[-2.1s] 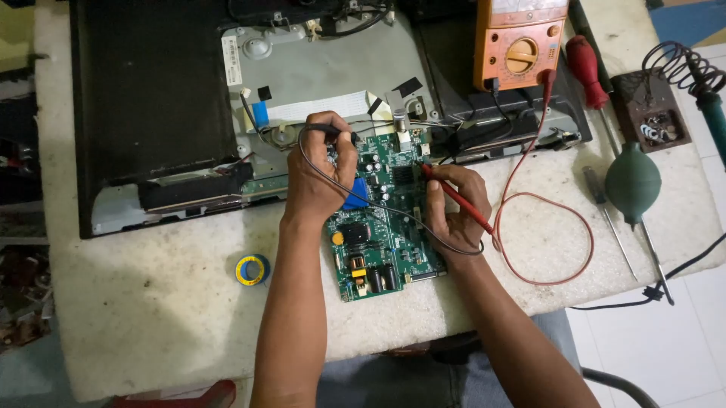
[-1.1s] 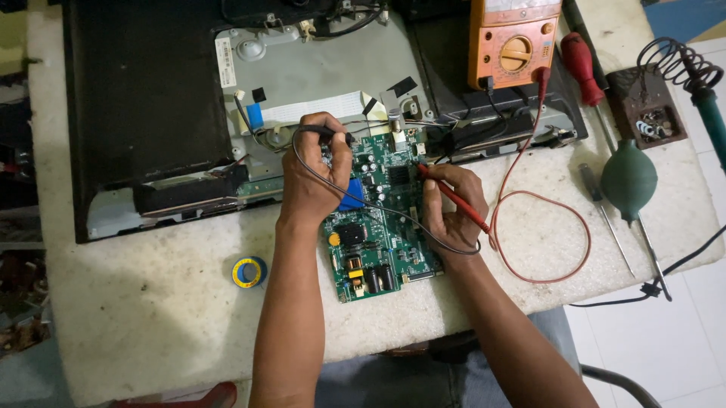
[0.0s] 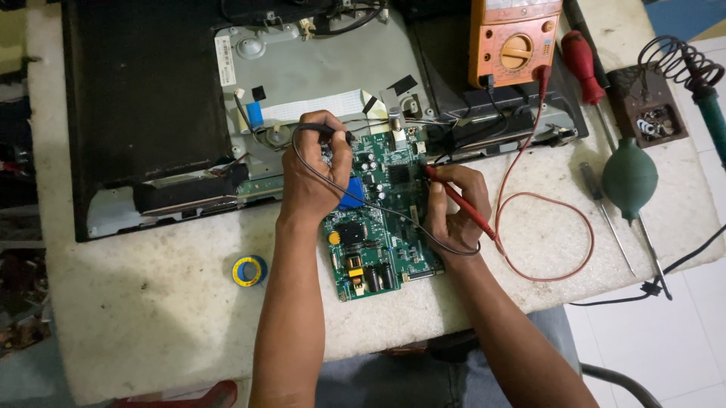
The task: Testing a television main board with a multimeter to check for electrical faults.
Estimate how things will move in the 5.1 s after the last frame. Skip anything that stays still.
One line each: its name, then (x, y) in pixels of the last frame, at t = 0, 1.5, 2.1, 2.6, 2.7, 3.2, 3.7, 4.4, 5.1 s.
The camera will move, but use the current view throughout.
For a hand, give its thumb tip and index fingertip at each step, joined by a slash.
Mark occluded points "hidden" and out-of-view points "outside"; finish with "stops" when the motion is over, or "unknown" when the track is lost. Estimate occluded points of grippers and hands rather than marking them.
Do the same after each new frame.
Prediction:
red multimeter probe: (459, 201) (461, 206) (429, 215) (426, 216) stops
right hand: (437, 180)/(437, 175) (436, 190)/(442, 180) (414, 208)/(411, 191) (414, 201)/(408, 196) (413, 201)/(408, 196) (410, 203)/(407, 198) (408, 206)/(404, 200) stops

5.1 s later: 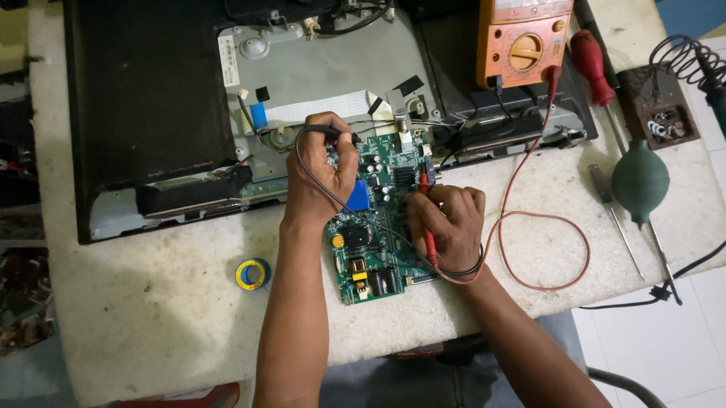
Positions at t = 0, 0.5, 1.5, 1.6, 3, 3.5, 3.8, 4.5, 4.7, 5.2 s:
red multimeter probe: (428, 218) (428, 217) (430, 219) (430, 219) (441, 202) (438, 203) (437, 204) (436, 203) (446, 201) (491, 204)
right hand: (412, 212)/(409, 200) (414, 210)/(410, 200) (415, 210)/(411, 202) (413, 210)/(410, 200) (422, 191)/(423, 173) (418, 199)/(420, 177) (419, 195)/(418, 176) (417, 192)/(417, 174) (426, 196)/(428, 181) (468, 189)/(468, 182)

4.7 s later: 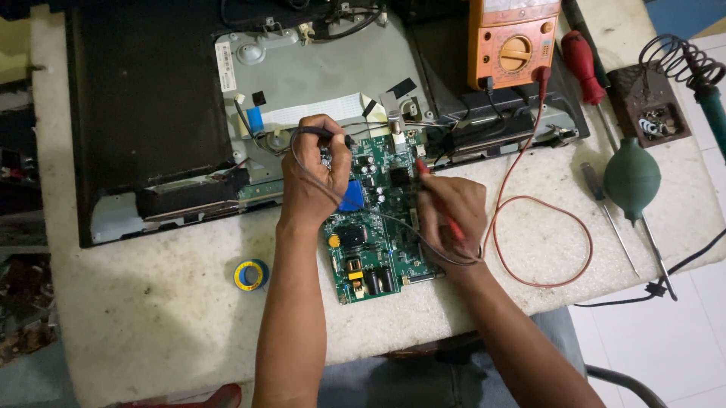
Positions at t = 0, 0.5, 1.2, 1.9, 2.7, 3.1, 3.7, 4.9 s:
red multimeter probe: (440, 202) (484, 204) (436, 208) (430, 199) (428, 198) (429, 198) (427, 196) (405, 208)
right hand: (421, 197)/(422, 182) (461, 190)/(461, 182) (418, 198)/(420, 184) (414, 190)/(413, 170) (413, 187)/(412, 168) (413, 187)/(412, 167) (412, 188)/(413, 167) (387, 201)/(385, 183)

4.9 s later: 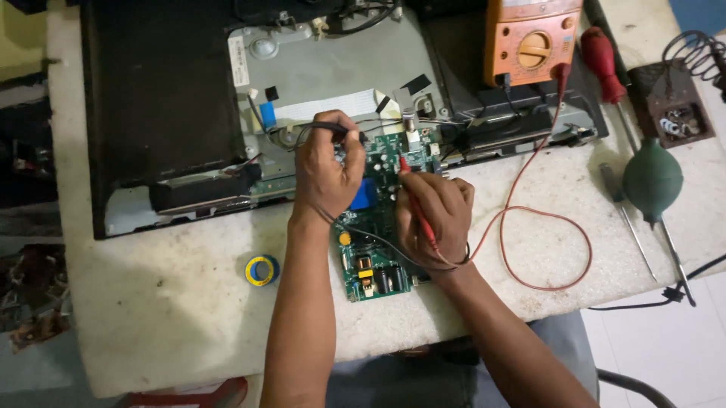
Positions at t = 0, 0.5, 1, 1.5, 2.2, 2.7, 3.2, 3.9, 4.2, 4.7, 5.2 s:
red multimeter probe: (417, 204) (416, 204) (414, 204) (415, 201) (416, 202) (416, 201) (416, 201) (414, 201) (413, 201) (415, 202) (526, 188)
right hand: (399, 197)/(398, 178) (399, 195)/(397, 174) (398, 195)/(396, 174) (400, 194)/(397, 172) (400, 192)/(398, 171) (398, 191)/(399, 169) (399, 192)/(398, 170) (398, 188)/(397, 167) (398, 190)/(396, 168) (400, 190)/(397, 170) (519, 163)/(531, 147)

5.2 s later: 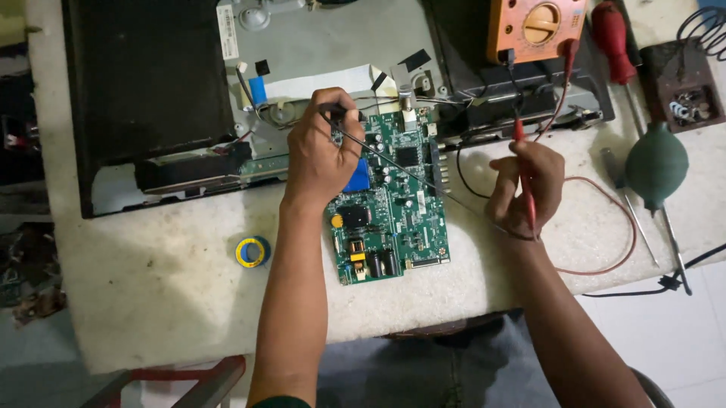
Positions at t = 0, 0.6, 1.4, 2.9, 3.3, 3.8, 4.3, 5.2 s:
red multimeter probe: (524, 172) (525, 159) (550, 168) (459, 247) (456, 243) stops
right hand: (517, 145)/(531, 129) (505, 143)/(522, 132) (541, 141)/(549, 135) (441, 222)/(443, 214) stops

